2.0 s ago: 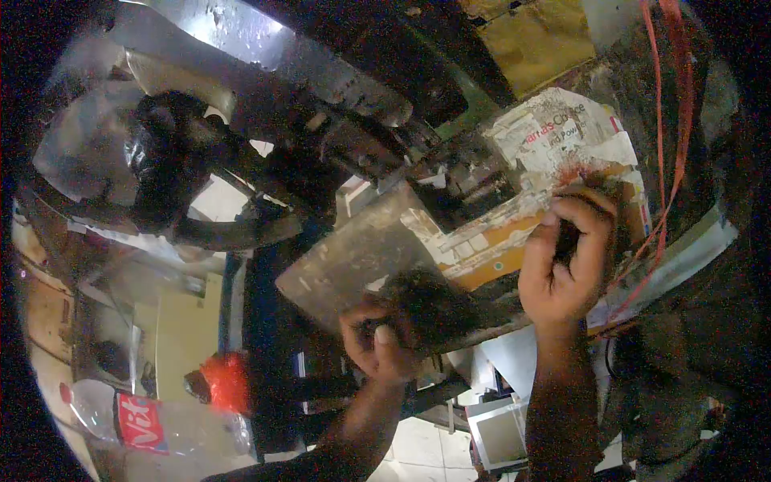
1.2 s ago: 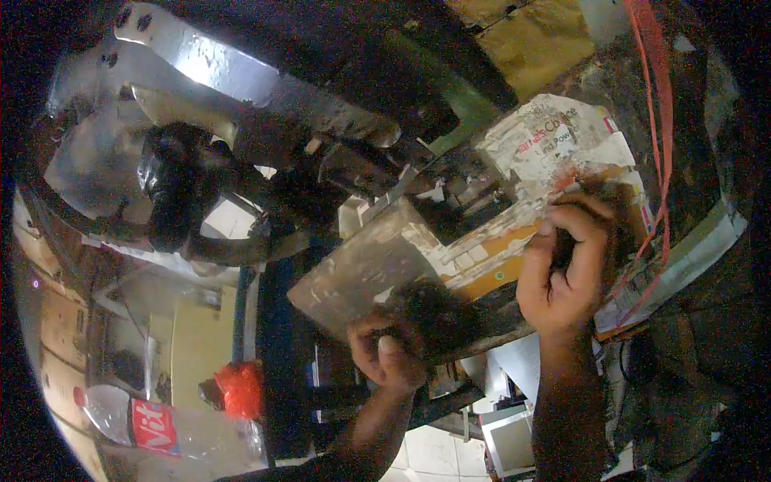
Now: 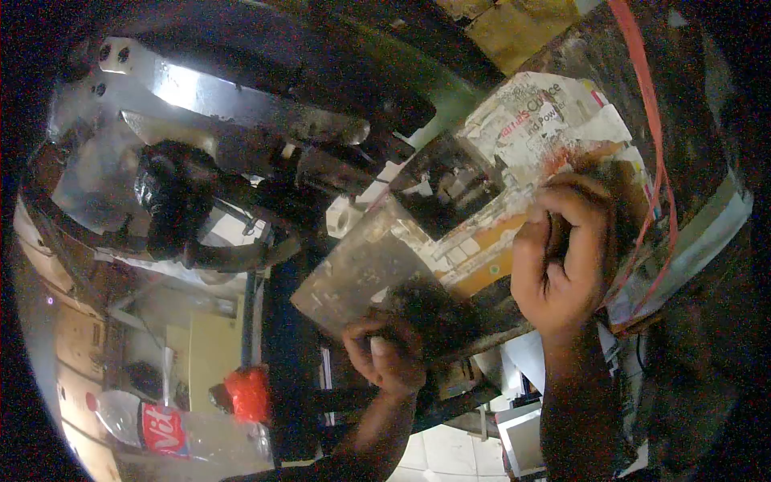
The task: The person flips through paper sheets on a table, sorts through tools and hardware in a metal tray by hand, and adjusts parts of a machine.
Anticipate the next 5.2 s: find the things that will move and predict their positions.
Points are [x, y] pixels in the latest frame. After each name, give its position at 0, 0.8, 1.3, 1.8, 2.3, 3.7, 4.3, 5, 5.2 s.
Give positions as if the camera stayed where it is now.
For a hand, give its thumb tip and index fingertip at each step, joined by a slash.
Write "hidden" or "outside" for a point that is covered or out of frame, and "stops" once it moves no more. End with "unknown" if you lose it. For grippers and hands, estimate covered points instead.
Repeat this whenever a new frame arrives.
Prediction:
small dark metal tool: [370, 340] [375, 341] [373, 341] [373, 340] [379, 338] [388, 336] [380, 339] [377, 345] [380, 345]
left hand: [373, 339]/[378, 321] [375, 343]/[379, 319] [376, 340]/[380, 321] [376, 340]/[378, 322] [387, 336]/[385, 319] [401, 334]/[389, 313] [389, 337]/[387, 317] [382, 345]/[385, 323] [383, 344]/[386, 320]
right hand: [544, 212]/[545, 193] [549, 215]/[548, 197] [548, 214]/[549, 195] [546, 213]/[546, 195] [522, 212]/[529, 184] [470, 205]/[493, 166] [486, 205]/[510, 165] [508, 212]/[520, 174] [518, 211]/[528, 175]

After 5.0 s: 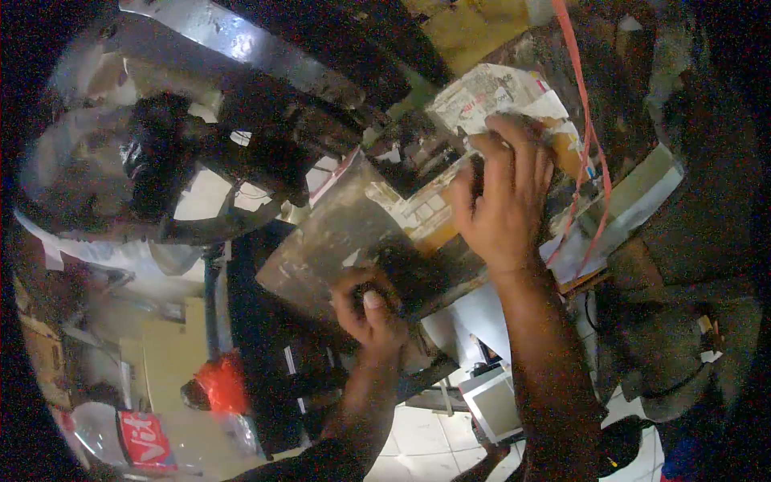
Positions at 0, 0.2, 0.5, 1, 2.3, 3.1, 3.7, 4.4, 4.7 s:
small dark metal tool: [363, 295] [364, 296] [364, 295] [378, 287] [368, 281] hidden hidden hidden hidden
left hand: [369, 293]/[367, 275] [369, 293]/[366, 274] [373, 290]/[368, 273] [386, 281]/[375, 261] [378, 281]/[374, 270] outside/[413, 481] [379, 460]/[382, 457] [383, 474]/[385, 472] outside
right hand: [472, 168]/[483, 137] [481, 168]/[490, 138] [474, 166]/[484, 135] [460, 161]/[471, 122] [433, 162]/[451, 115] [383, 199]/[421, 140] [246, 254]/[246, 224] [242, 252]/[247, 222] [155, 240]/[154, 195]

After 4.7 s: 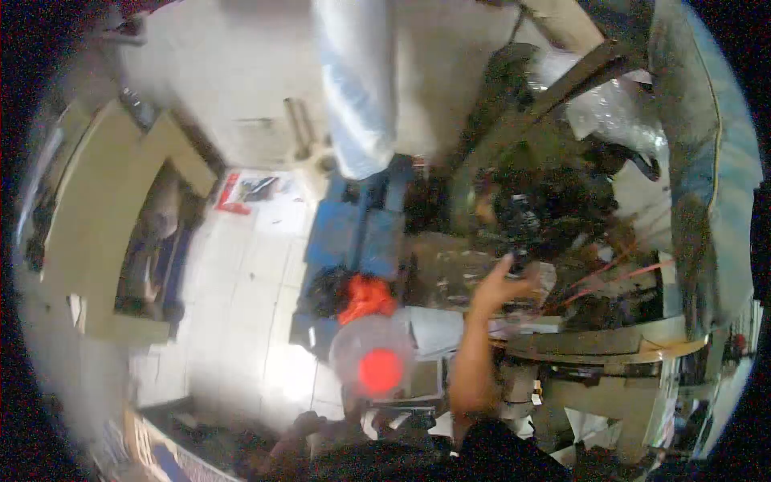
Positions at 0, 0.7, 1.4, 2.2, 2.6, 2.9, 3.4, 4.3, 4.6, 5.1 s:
left hand: [324, 423]/[320, 422] [330, 432]/[329, 432] [327, 433]/[327, 431] [334, 434]/[332, 433] [284, 372]/[280, 373] [276, 306]/[273, 309] outside [396, 409]/[388, 419] [404, 387]/[403, 390] [393, 402]/[391, 404]
right hand: [501, 252]/[528, 256] [614, 258]/[619, 246] [560, 290]/[555, 283] [516, 249]/[518, 222] [518, 245]/[526, 210] [516, 260]/[525, 225] [498, 338]/[510, 325] [460, 370]/[464, 363] [480, 345]/[484, 340] [501, 281]/[510, 280]

